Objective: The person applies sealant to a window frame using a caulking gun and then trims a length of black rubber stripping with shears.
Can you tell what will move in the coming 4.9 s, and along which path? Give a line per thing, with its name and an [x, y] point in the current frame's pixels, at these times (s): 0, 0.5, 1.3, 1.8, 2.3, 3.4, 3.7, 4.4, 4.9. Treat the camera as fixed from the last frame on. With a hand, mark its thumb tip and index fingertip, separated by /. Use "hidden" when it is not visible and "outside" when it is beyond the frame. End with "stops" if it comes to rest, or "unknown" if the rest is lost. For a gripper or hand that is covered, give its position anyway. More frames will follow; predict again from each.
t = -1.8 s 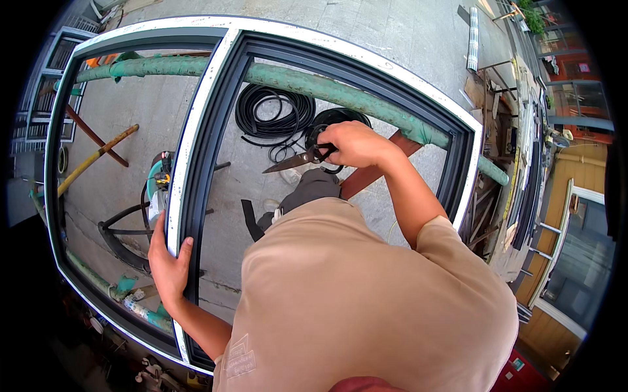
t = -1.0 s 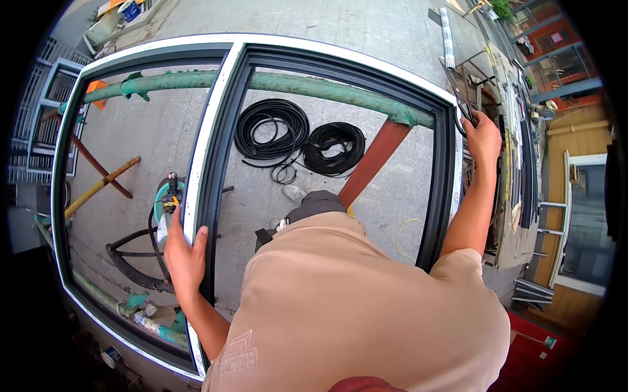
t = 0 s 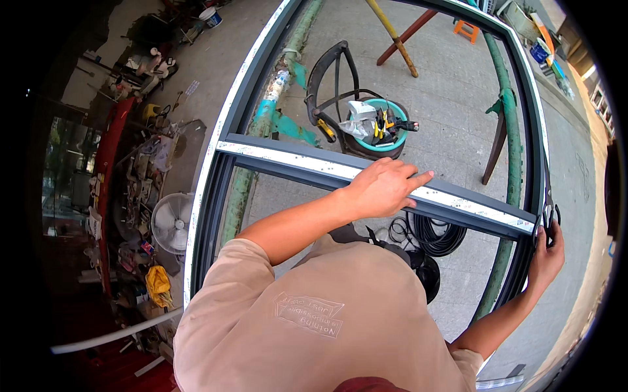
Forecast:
black-handled shears: [548, 204] [551, 174] [543, 178] [545, 183] stops
black and yellow caulking gun: [326, 129] [326, 129] [326, 129] [326, 129] [326, 129] [326, 129] [326, 129] [311, 134] [306, 175]
left hand: [411, 207]/[430, 175] [400, 205]/[418, 180] [405, 200]/[419, 173] [331, 165]/[334, 153] [335, 165]/[334, 156] [307, 194]/[310, 192] [306, 137]/[301, 131] [305, 122]/[307, 122] [301, 176]/[300, 173]
right hand: [545, 229]/[555, 221] [550, 193]/[557, 190] [555, 180]/[556, 180] [416, 237]/[416, 231] [377, 202]/[374, 205] [392, 221]/[393, 223] [405, 236]/[407, 238] [406, 252]/[406, 253] [395, 241]/[395, 233]

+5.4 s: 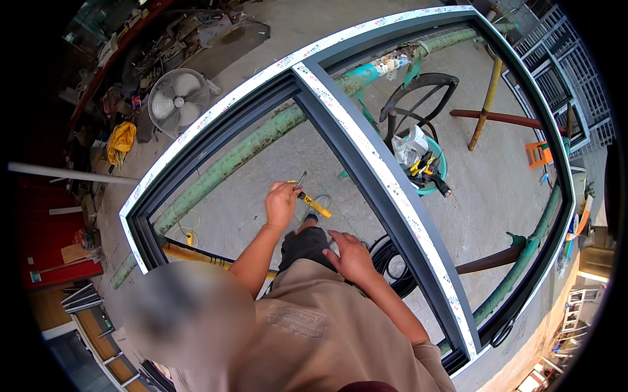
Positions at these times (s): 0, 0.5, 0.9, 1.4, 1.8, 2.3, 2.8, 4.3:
black and yellow caulking gun: [302, 195] [314, 217] [348, 234] [410, 278] [401, 276] [351, 248] [348, 259] [308, 228]
left hand: [296, 190]/[297, 188] [321, 229]/[326, 221] [339, 250]/[339, 239] [302, 221]/[349, 222] [338, 222]/[373, 228] [310, 226]/[339, 206] [279, 274]/[313, 259] [304, 143]/[319, 151]
right hand: [327, 253]/[332, 234] [324, 237]/[337, 231] [374, 276]/[384, 272] [456, 354]/[482, 326] [432, 367]/[450, 355] [394, 338]/[405, 325] [381, 334]/[398, 326] [334, 335]/[344, 319]

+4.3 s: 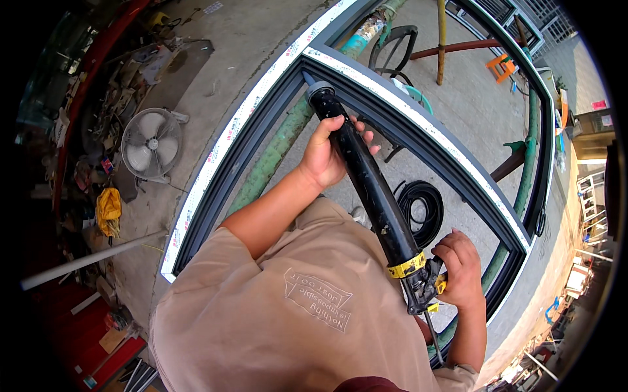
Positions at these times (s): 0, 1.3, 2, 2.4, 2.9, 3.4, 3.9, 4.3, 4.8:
black and yellow caulking gun: [371, 191] [359, 190] [385, 183] [404, 152] [382, 141] [399, 130] [389, 140] [397, 154] [417, 196]
left hand: [339, 118]/[352, 121] [334, 123]/[347, 123] [326, 105]/[355, 104] [322, 76]/[364, 85] [311, 73]/[348, 80] [313, 69]/[347, 80] [331, 76]/[360, 89] [327, 80]/[363, 89] [363, 118]/[389, 128]
right hand: [431, 272]/[437, 252] [416, 270]/[423, 260] [410, 308]/[420, 272] [454, 357]/[442, 293] [429, 378]/[423, 310] [450, 377]/[399, 348] outside/[443, 287] outside/[446, 303] [445, 326]/[464, 296]

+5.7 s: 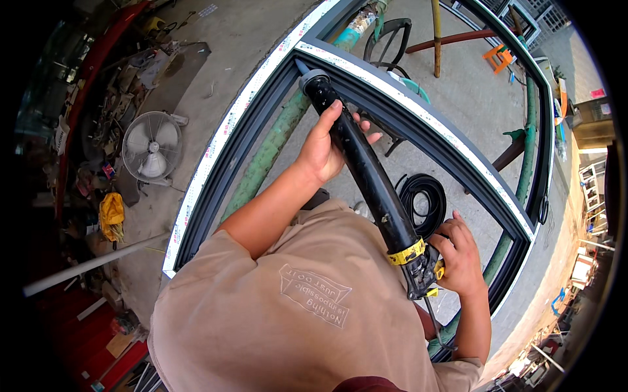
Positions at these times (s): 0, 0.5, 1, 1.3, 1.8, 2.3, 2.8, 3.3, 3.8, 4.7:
black and yellow caulking gun: [369, 176] [375, 174] [363, 178] [357, 180] [354, 178] [358, 174] [352, 165] [356, 170] [357, 168] [356, 173]
left hand: [335, 101]/[352, 116] [338, 95]/[354, 112] [336, 103]/[347, 115] [335, 108]/[344, 117] [334, 109]/[343, 117] [338, 115]/[345, 117] [341, 125]/[345, 119] [344, 129]/[348, 122] [344, 120]/[350, 120] [339, 115]/[347, 116]
right hand: [433, 259]/[433, 241] [411, 278]/[423, 255] [411, 273]/[420, 252] [414, 259]/[417, 245] [414, 255]/[415, 243] [419, 243]/[419, 233] [413, 229]/[411, 220] [414, 232]/[413, 224] [418, 238]/[418, 227] [416, 247]/[417, 236]

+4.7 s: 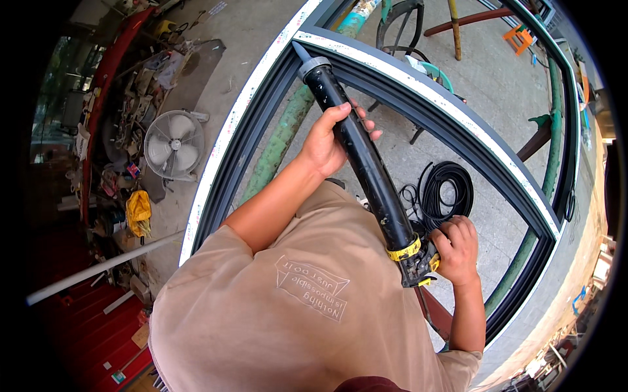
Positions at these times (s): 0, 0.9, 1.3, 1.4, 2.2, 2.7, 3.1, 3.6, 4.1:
black and yellow caulking gun: [367, 167] [370, 158] [370, 157] [372, 157] [414, 188] [409, 203] [364, 230] [314, 229] [300, 233]
left hand: [345, 105]/[354, 105] [338, 118]/[353, 105] [336, 122]/[350, 109] [335, 122]/[351, 109] [360, 168]/[385, 135] [343, 197]/[352, 143] [289, 238]/[296, 213] [258, 245]/[269, 232] [245, 246]/[261, 235]
right hand: [434, 244]/[435, 232] [439, 250]/[432, 218] [443, 250]/[433, 222] [450, 249]/[437, 222] [520, 236]/[514, 221] [504, 223]/[495, 200] [462, 225]/[449, 212] [415, 221]/[396, 212] [397, 227]/[381, 229]

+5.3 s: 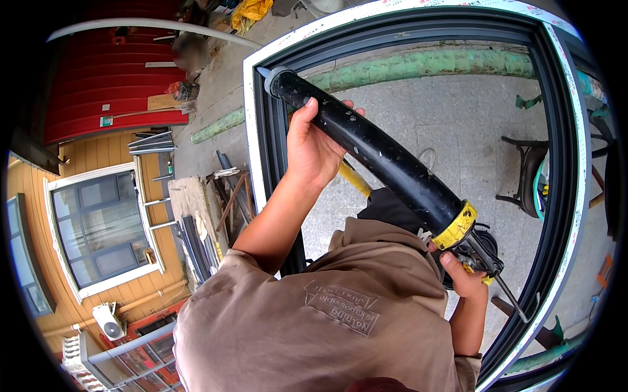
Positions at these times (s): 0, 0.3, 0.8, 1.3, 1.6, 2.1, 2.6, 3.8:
left hand: [309, 99]/[337, 102] [295, 89]/[331, 95] [296, 94]/[333, 101] [332, 101]/[348, 108] [334, 102]/[347, 109] [331, 102]/[347, 109] [303, 94]/[336, 99] [315, 95]/[342, 102]
right hand: [441, 257]/[440, 242] [438, 291]/[438, 257] [431, 289]/[433, 266] [433, 242]/[430, 235] [431, 237]/[428, 235] [429, 242]/[428, 241] [444, 287]/[450, 245] [442, 286]/[444, 248]

